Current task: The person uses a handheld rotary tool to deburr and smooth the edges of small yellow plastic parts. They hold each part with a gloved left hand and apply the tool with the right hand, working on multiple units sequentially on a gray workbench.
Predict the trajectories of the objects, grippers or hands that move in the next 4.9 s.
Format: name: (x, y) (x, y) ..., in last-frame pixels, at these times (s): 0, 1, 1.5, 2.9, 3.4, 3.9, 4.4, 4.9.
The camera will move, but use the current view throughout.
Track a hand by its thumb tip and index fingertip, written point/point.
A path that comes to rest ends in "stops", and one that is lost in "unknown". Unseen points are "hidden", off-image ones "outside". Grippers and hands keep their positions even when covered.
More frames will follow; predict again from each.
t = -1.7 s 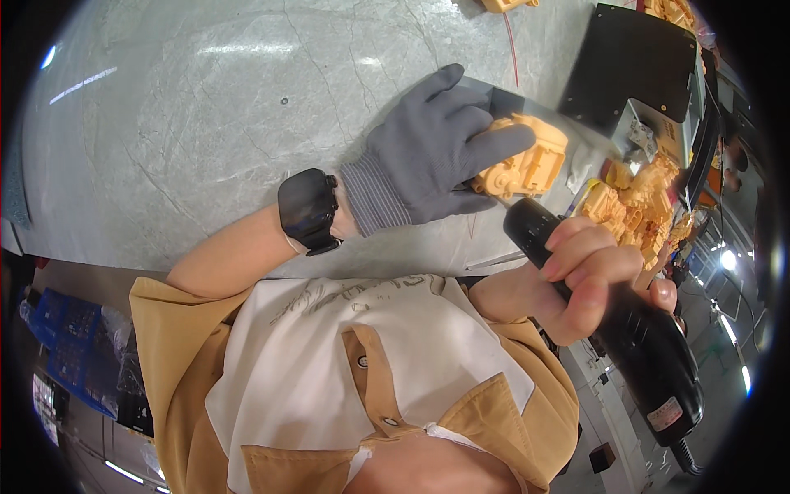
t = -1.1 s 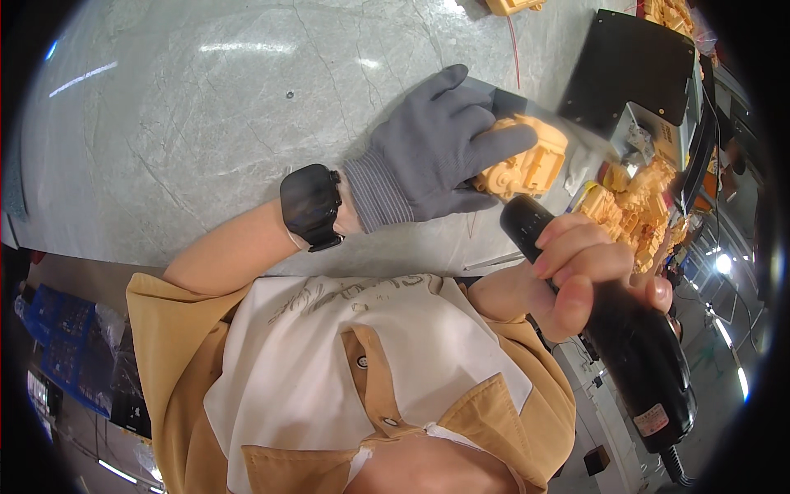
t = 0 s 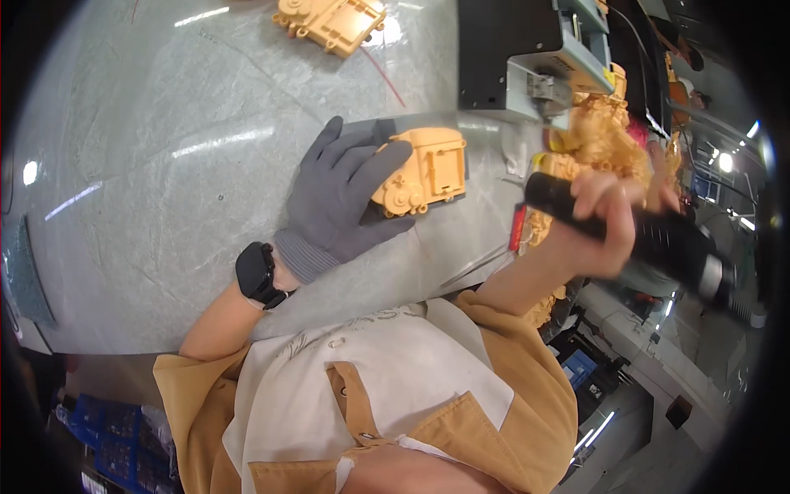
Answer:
black handheld electric rotary tool: (636, 232) (546, 167) (597, 254) (603, 291) (593, 267) (671, 178) (658, 202) (635, 238)
yellow plastic housing: (331, 20) (331, 20) (331, 20) (342, 23) (445, 167) (428, 166) (422, 175) (445, 176)
left hand: (399, 212)/(405, 140) (402, 215)/(393, 128) (419, 202)/(387, 104) (338, 62)/outside (438, 208)/(479, 121) (399, 208)/(438, 149) (393, 214)/(408, 144) (482, 158)/(523, 61)
right hand: (627, 208)/(671, 181) (483, 123)/(586, 62) (610, 264)/(665, 216) (621, 323)/(637, 254) (625, 293)/(629, 233) (672, 149)/(692, 147) (656, 162)/(681, 160) (632, 207)/(652, 197)

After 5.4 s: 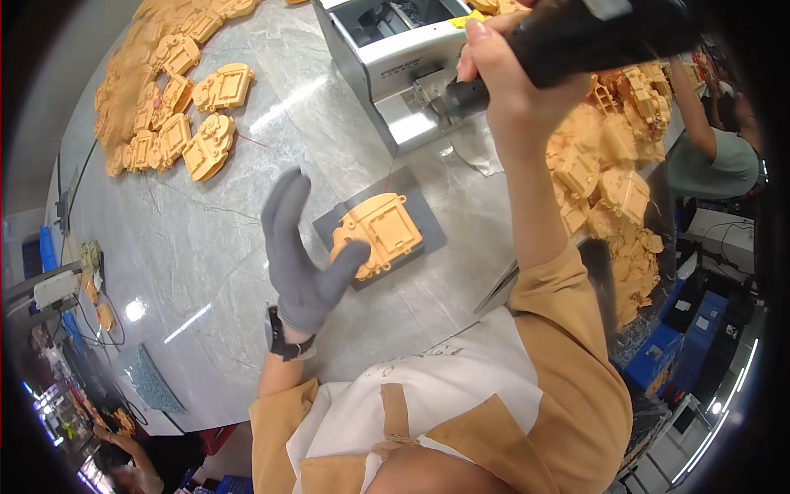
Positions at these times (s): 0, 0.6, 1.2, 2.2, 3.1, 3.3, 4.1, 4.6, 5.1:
black handheld electric rotary tool: (562, 47) (476, 287) (428, 278) (528, 251) (384, 327) (382, 326) (359, 318) (365, 326) (366, 331)
yellow plastic housing: (377, 235) (383, 232) stops
left hand: (364, 236)/(303, 178) (390, 271)/(347, 216) stops
right hand: (478, 27)/(519, 1) (454, 282)/(506, 179) (414, 268)/(416, 196) (502, 219)/(560, 121) (366, 320)/(391, 259) (366, 319)/(386, 260) (353, 313)/(345, 263) (355, 322)/(357, 266) (367, 327)/(345, 280)

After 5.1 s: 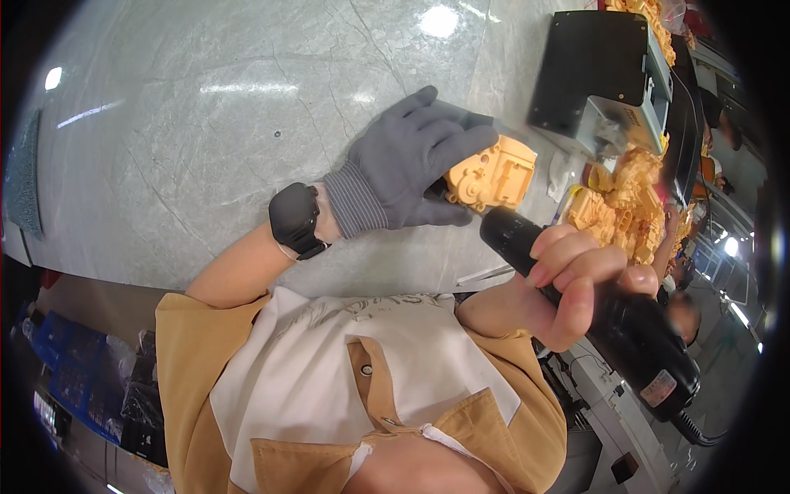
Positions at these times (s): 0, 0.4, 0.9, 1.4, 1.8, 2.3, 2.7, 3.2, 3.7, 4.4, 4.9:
black handheld electric rotary tool: (596, 305) (597, 302) (585, 298) (647, 314) (672, 238) (654, 266) (652, 217) (635, 196) (617, 426) (572, 429) (542, 428)
yellow plastic housing: (490, 173) (492, 173) (489, 175) (489, 170) (485, 172) (487, 169) (485, 170) (482, 174) (501, 174) (343, 175) hidden
left hand: (465, 216)/(491, 137) (463, 213)/(492, 136) (455, 203)/(493, 137) (452, 201)/(491, 128) (447, 199)/(483, 125) (452, 206)/(482, 124) (453, 202)/(483, 121) (454, 205)/(483, 130) (481, 170)/(475, 105) (296, 226)/(315, 164) (126, 352)/(91, 337)
right hand: (580, 296)/(648, 270) (584, 279)/(650, 266) (551, 264)/(625, 258) (647, 278)/(685, 281) (667, 203)/(690, 207) (648, 229)/(699, 216) (627, 163)/(683, 155) (613, 149)/(669, 149) (641, 450)/(627, 468) outside outside

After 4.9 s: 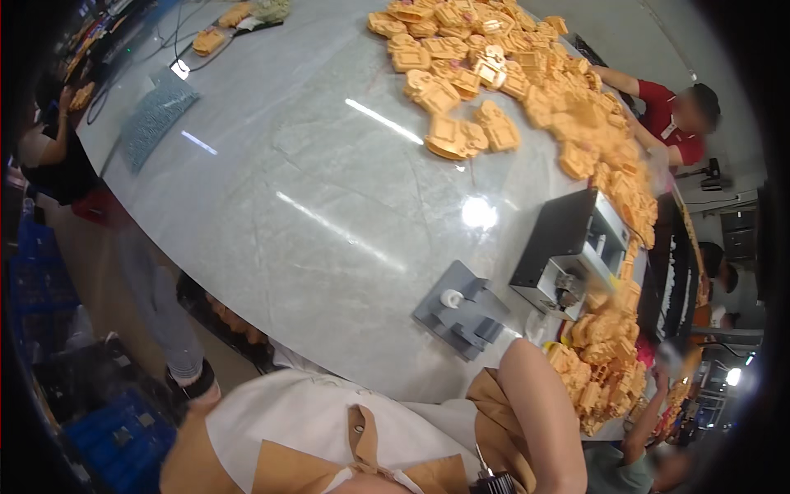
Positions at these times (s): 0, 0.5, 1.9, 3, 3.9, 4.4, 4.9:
black handheld electric rotary tool: (494, 484) outside (569, 437) (558, 418) (640, 331) (574, 384) (566, 357)
yellow plastic housing with red wire: (456, 138) (431, 158) (497, 314) (477, 312) (466, 315) (481, 306) (482, 307)
left hand: (181, 278)/(166, 244) (456, 180)/(468, 141) (496, 295)/(493, 259) (465, 301)/(468, 268) (442, 337)/(473, 287) (452, 331)/(484, 282) (448, 329)/(483, 283)
right hand: outside outside (553, 454)/(585, 442) (548, 433)/(587, 412) (635, 295)/(657, 300) (568, 370)/(614, 354) (546, 332)/(587, 329)

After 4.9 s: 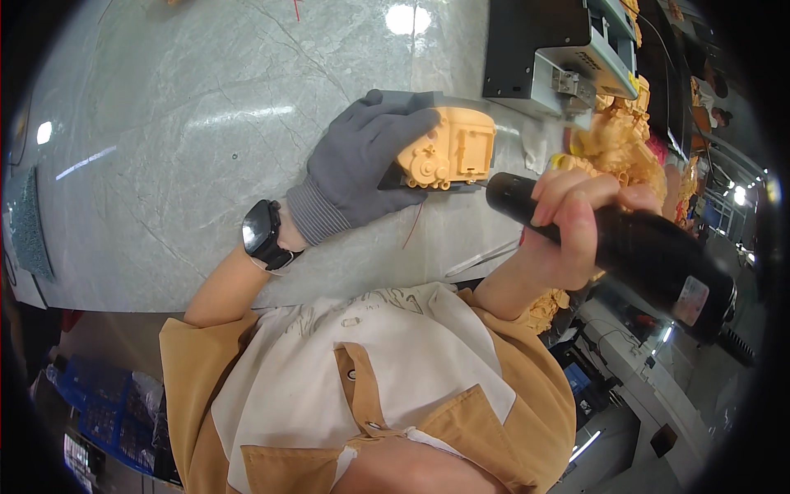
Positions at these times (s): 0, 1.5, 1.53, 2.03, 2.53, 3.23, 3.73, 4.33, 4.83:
black handheld electric rotary tool: (614, 243) (581, 241) (580, 240) (577, 243) (580, 242) (582, 246) (669, 161) (671, 152) (671, 228)
right hand: (574, 199)/(639, 188) (571, 249)/(648, 213) (570, 250)/(649, 213) (567, 251)/(649, 216) (569, 246)/(645, 215) (568, 248)/(649, 214) (667, 114)/(698, 125) (662, 107)/(695, 119) (675, 187)/(702, 183)

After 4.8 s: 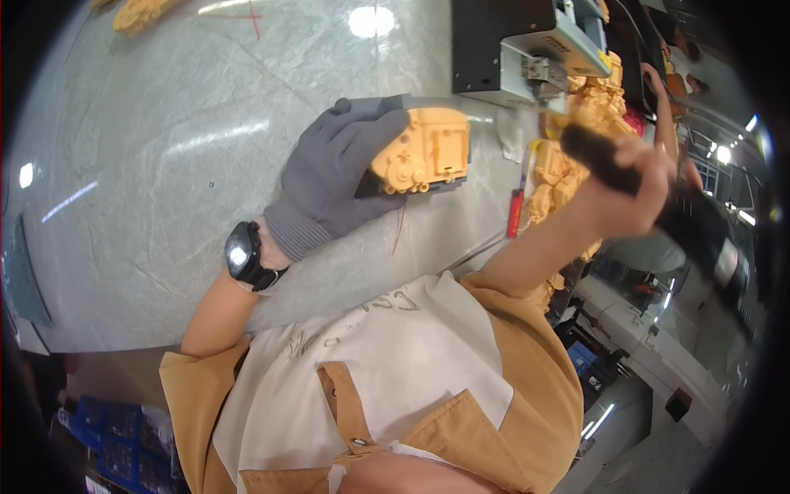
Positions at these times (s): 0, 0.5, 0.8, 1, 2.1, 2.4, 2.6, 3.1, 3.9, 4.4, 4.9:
black handheld electric rotary tool: (657, 204) (651, 122) (608, 266) (570, 277) (553, 246) (632, 251) (660, 166) (622, 237) (638, 156) (617, 198) (603, 118)
right hand: (657, 162)/(684, 154) (627, 79)/(657, 85) (600, 244)/(662, 212) (548, 266)/(637, 226) (468, 205)/(559, 150) (650, 241)/(696, 218) (656, 122)/(686, 127) (622, 212)/(673, 185) (613, 119)/(653, 117) (593, 155)/(653, 101) (550, 63)/(596, 37)

